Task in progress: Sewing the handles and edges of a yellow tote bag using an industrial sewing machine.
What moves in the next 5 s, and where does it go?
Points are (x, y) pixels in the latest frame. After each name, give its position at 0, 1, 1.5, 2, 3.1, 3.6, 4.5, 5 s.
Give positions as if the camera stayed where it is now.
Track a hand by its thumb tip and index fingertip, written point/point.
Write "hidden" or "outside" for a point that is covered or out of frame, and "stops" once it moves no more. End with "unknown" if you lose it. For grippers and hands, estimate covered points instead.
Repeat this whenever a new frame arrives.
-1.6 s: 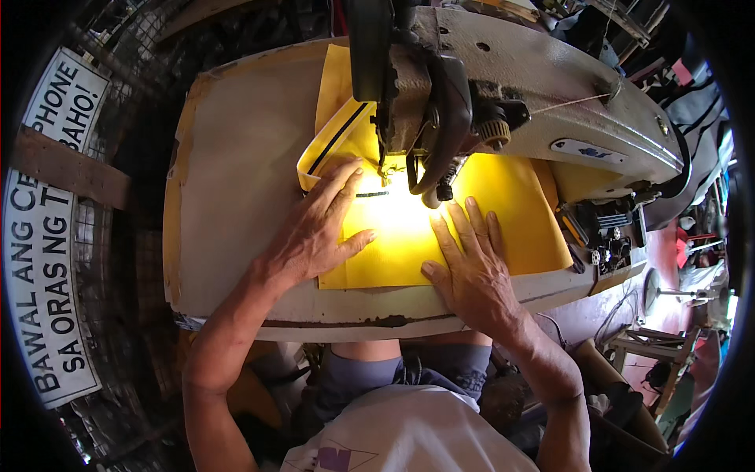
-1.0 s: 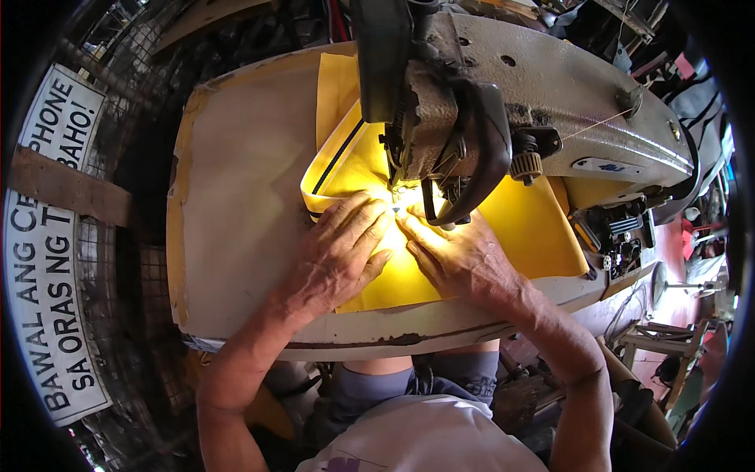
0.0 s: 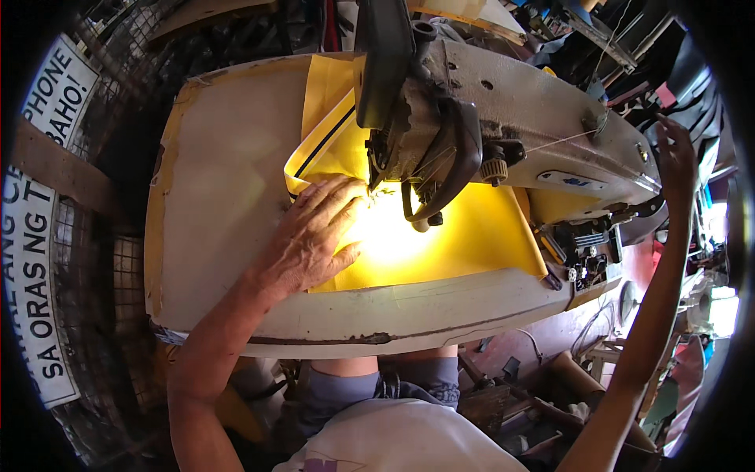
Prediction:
yellow fabric bag panel: (413, 224) (405, 222) (401, 221) (399, 221) (311, 183) (315, 184) (314, 163) (313, 164)
yellow strap with black stripe: (314, 151) (311, 152) (310, 153) (309, 153) (282, 254) (238, 233) (230, 210) (228, 210)
right hand: (659, 128)/(661, 119) (656, 155)/(651, 137) (677, 164)/(673, 150) (663, 194)/(665, 180) (436, 207)/(440, 197) (412, 218)/(415, 206) (618, 231)/(621, 215) (651, 139)/(648, 134)

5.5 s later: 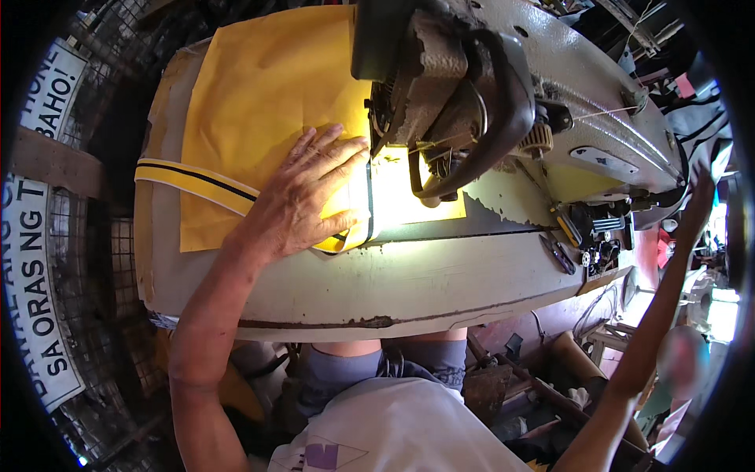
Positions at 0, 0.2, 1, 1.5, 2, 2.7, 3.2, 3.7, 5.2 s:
yellow fabric bag panel: (309, 136) (308, 137) (280, 235) (293, 240) (297, 229) (295, 230) (294, 230) (293, 230) (293, 221)
yellow strap with black stripe: (218, 184) (221, 184) (355, 298) (351, 314) (360, 310) (366, 309) (366, 310) (366, 310) (385, 280)
black sewing machine handwheel: (682, 165) (680, 157) (679, 168) (677, 170) (682, 181) (682, 181) (682, 181) (682, 181) (673, 165)
left hand: (356, 214)/(360, 155) (356, 212)/(360, 152) (313, 276)/(289, 220) (360, 230)/(353, 179) (357, 231)/(356, 175) (354, 231)/(358, 175) unknown
right hand: (697, 179)/(697, 163) (683, 132)/(679, 118) (678, 187)/(664, 180) (658, 185)/(664, 179) (598, 238)/(617, 224) (590, 240)/(596, 223) (590, 240)/(596, 224) (560, 251)/(575, 231) (666, 112)/(663, 112)

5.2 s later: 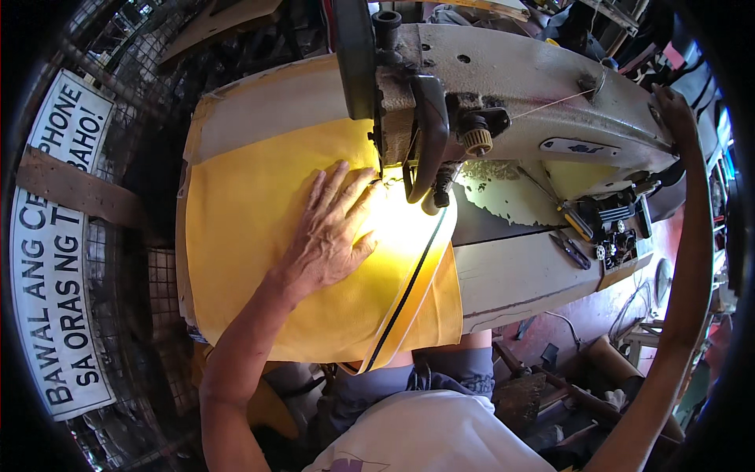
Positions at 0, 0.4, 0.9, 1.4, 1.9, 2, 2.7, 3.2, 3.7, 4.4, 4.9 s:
yellow fabric bag panel: (321, 242) (323, 240) (321, 245) (322, 245) (322, 244) (322, 243) (319, 243) (323, 209) (322, 193) (318, 203) (310, 212)
yellow strap with black stripe: (407, 289) (407, 287) (404, 289) (405, 291) (406, 290) (406, 289) (405, 286) (388, 263) (397, 258) (393, 255) (411, 227)
black sewing machine handwheel: (675, 142) (679, 144) (677, 144) (677, 148) (677, 148) (674, 143) (677, 137) (680, 137) (682, 142) (677, 157) (677, 157)
left hand: (374, 236)/(375, 188) (373, 235)/(376, 189) (371, 232)/(374, 186) (371, 232)/(375, 186) (375, 234)/(374, 185) (375, 232)/(373, 183) (376, 210)/(379, 170) (367, 160)/(364, 145) (375, 137)/(373, 117) (372, 154)/(368, 113) (385, 316)/(368, 264)
right hand: (658, 89)/(656, 90) (669, 115)/(663, 100) (685, 154)/(683, 136) (597, 236)/(607, 213) (675, 146)/(679, 123) (677, 122)/(675, 98) (678, 150)/(676, 143) (673, 111)/(664, 92) (681, 149)/(684, 137) (556, 249)/(575, 225) (405, 293)/(397, 275)

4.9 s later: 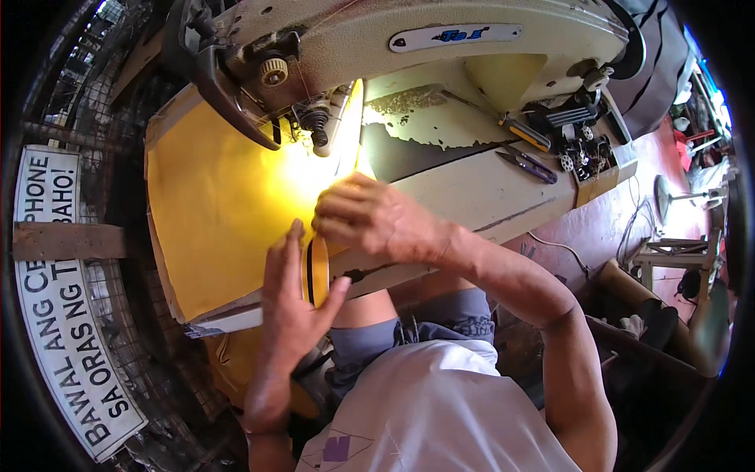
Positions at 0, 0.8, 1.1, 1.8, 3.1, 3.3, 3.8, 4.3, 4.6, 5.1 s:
yellow strap with black stripe: (336, 177) (382, 119) (366, 124) (363, 125) (371, 108) (370, 109) (372, 102) (375, 100) (375, 100) (394, 163)
left hand: (332, 271)/(298, 223) (317, 231)/(316, 207) (331, 240)/(335, 212) (338, 246)/(334, 232) (339, 239)/(330, 225) (341, 243)/(338, 225) (346, 231)/(340, 220) (339, 225)/(337, 217) (342, 224)/(336, 212) (297, 256)/(292, 234)
right hand: (346, 244)/(334, 227) (362, 229)/(354, 205) (360, 249)/(359, 220) (372, 248)/(368, 228) (380, 251)/(360, 218) (369, 238)/(359, 219) (355, 227)/(355, 213) (374, 221)/(358, 203) (365, 223)/(355, 206) (349, 270)/(321, 244)

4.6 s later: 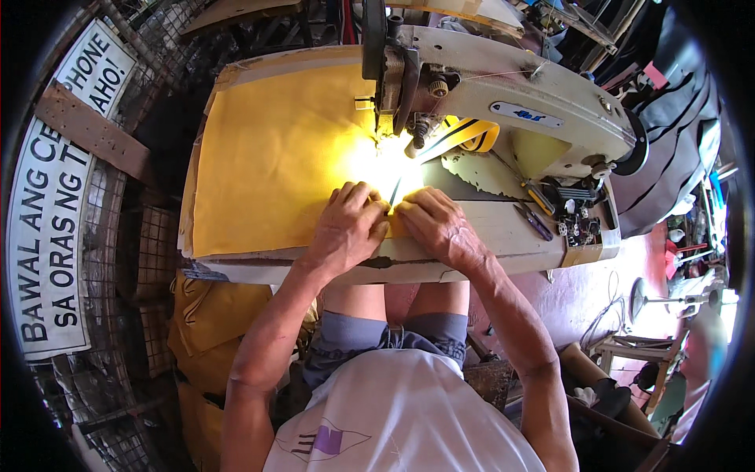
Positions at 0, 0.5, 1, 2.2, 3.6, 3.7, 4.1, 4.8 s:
yellow strap with black stripe: (448, 136) (456, 182) (452, 185) (449, 153) (389, 186) stops
left hand: (385, 219)/(384, 208) (348, 228)/(356, 207) (345, 222)/(355, 202) (364, 193)/(359, 174) (359, 230)/(354, 185) (359, 230)/(354, 184) (358, 230)/(359, 186) (361, 221)/(370, 187)
right hand: (406, 223)/(405, 207) (395, 249)/(385, 220) (399, 264)/(392, 232) (387, 186)/(394, 184) (383, 183)/(378, 178) (384, 183)/(381, 178) (381, 183)/(381, 180) (393, 177)/(394, 162)

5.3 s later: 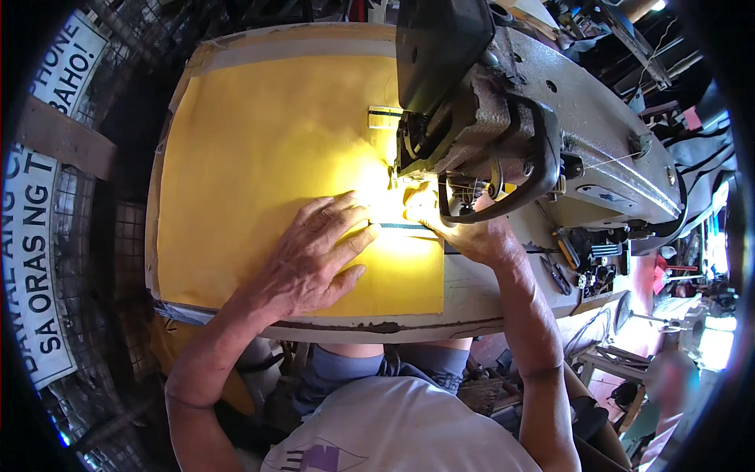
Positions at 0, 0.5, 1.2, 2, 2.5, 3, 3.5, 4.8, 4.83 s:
yellow fabric bag panel: (295, 186) (300, 183) (312, 188) (306, 193) (310, 193) (307, 183) (311, 170) stops
yellow strap with black stripe: (413, 225) (411, 225) (427, 219) (484, 195) (482, 195) (483, 192) (486, 185) (490, 187) (492, 184)
left hand: (358, 267)/(372, 231) (370, 229)/(372, 218) (371, 221)/(375, 209) (369, 224)/(384, 211) (376, 233)/(384, 217) (370, 226)/(389, 210) (370, 213)/(385, 200) stops
right hand: (421, 220)/(421, 203) (422, 220)/(421, 204) (421, 210)/(419, 186) (423, 243)/(406, 219) (424, 250)/(406, 227) (427, 237)/(406, 221) (427, 220)/(405, 209) (423, 214)/(427, 188) (422, 212)/(429, 184)

